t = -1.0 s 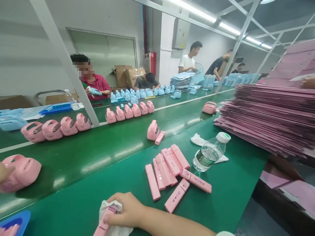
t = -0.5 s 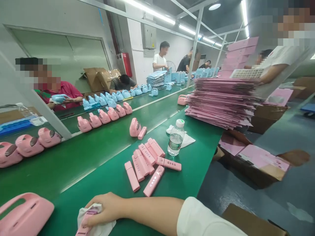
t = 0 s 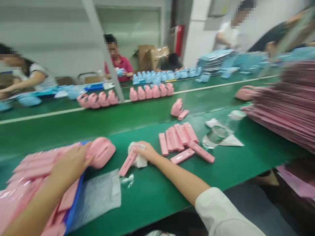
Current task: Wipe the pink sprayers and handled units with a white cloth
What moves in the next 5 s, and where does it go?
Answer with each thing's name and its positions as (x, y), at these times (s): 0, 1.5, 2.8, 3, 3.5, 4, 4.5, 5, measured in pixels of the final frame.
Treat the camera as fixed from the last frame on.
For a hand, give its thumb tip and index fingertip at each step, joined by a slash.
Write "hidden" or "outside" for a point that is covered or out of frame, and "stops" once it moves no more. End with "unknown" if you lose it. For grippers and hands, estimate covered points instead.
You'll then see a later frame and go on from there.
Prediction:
white cloth: (139, 156) (128, 151) (135, 163) (137, 166) (135, 173) (132, 181) (141, 164) (120, 167)
pink sprayer: (129, 161) (121, 175) (123, 165) (124, 166) (131, 165) (122, 165) (113, 166) (122, 160)
left hand: (92, 153)/(94, 148) (108, 162)/(128, 171) (109, 162)/(131, 164) (111, 164)/(131, 168) (131, 173)/(129, 164) (122, 169)/(123, 162) (105, 166)/(117, 170) (102, 169)/(128, 164)
right hand: (133, 148)/(133, 147) (130, 169)/(119, 164) unknown

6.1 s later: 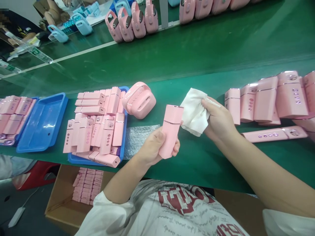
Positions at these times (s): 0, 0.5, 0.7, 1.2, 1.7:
white cloth: (195, 111) (167, 129) (175, 121) (186, 119) (186, 124)
pink sprayer: (170, 131) (168, 138) (167, 140) (168, 131) (174, 132)
right hand: (201, 100)/(198, 97) (173, 143)/(159, 136) (176, 136)/(163, 127) (189, 108)/(183, 105) (177, 125)/(176, 113)

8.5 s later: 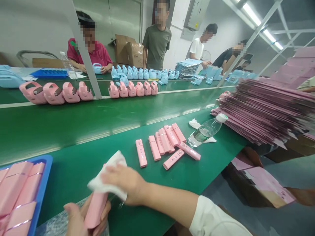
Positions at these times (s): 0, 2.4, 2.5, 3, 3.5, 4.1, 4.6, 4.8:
white cloth: (108, 174) (103, 199) (124, 171) (125, 176) (111, 182) (121, 180) (123, 176) (123, 175)
pink sprayer: (97, 206) (110, 199) (113, 201) (113, 206) (119, 216) (137, 147) stops
left hand: (78, 193)/(104, 199) (96, 191)/(114, 199) (96, 191)/(114, 197) (101, 192)/(121, 192) (106, 191)/(116, 202) (121, 202)/(122, 176) outside outside
right hand: (110, 195)/(98, 185) (113, 212)/(94, 210) (126, 172)/(119, 165) (124, 167)/(120, 166) (113, 203)/(98, 203) (123, 182)/(112, 174) unknown

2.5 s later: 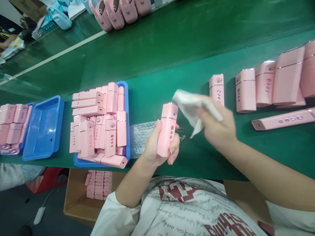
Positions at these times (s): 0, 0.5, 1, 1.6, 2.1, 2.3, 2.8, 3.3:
white cloth: (193, 108) (192, 114) (175, 115) (189, 116) (185, 113) (184, 113) (182, 118) (184, 117)
pink sprayer: (167, 129) (168, 131) (170, 139) (198, 90) stops
pink sprayer: (111, 136) (111, 136) (111, 136) (111, 136) (111, 136) (111, 136) (98, 133) (158, 137)
left hand: (160, 119)/(178, 130) (164, 121)/(187, 129) (168, 122)/(178, 134) (183, 136)/(186, 114) (113, 138)/(106, 132) (111, 137)/(106, 134) (98, 133)/(92, 125) (160, 135)/(160, 121)
right hand: (194, 109)/(186, 100) (194, 104)/(186, 102) (177, 135)/(163, 129) (190, 120)/(178, 107) unknown

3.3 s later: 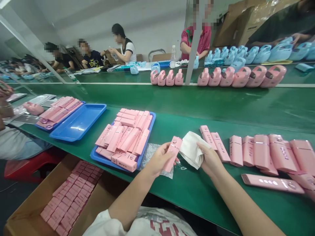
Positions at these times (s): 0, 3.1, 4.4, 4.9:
white cloth: (192, 149) (185, 143) (181, 145) (177, 147)
right hand: (195, 141)/(193, 138) (178, 155)/(172, 151) (176, 160)/(170, 152) (175, 164)/(169, 157)

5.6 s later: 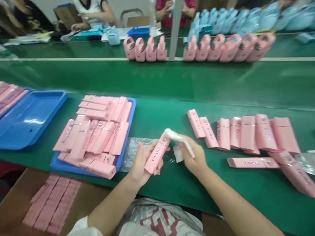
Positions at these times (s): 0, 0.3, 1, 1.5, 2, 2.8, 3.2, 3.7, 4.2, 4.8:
white cloth: (178, 144) (181, 141) (181, 144) (183, 139) (174, 142) (188, 133) (187, 139) (185, 140) (194, 138) (177, 136)
pink sprayer: (157, 153) (155, 151) (160, 150) (167, 154) (162, 156) (158, 144) (154, 144) (150, 143) (176, 141) (165, 143)
left hand: (141, 140)/(164, 145) (159, 162)/(162, 147) (155, 149)/(166, 148) (164, 151)/(169, 156) (163, 150)/(168, 156) (156, 151)/(156, 141) (146, 143)/(149, 147) (146, 147)/(147, 138) (166, 134)/(174, 139) (143, 132)/(165, 140)
right hand: (179, 144)/(171, 137) (186, 133)/(182, 131) (186, 132)/(181, 130) (190, 137)/(179, 132) (173, 147)/(167, 138) (195, 128)/(186, 127) (192, 140)/(181, 132) (191, 135)/(183, 133) (188, 146)/(185, 129) (178, 148)/(171, 137)

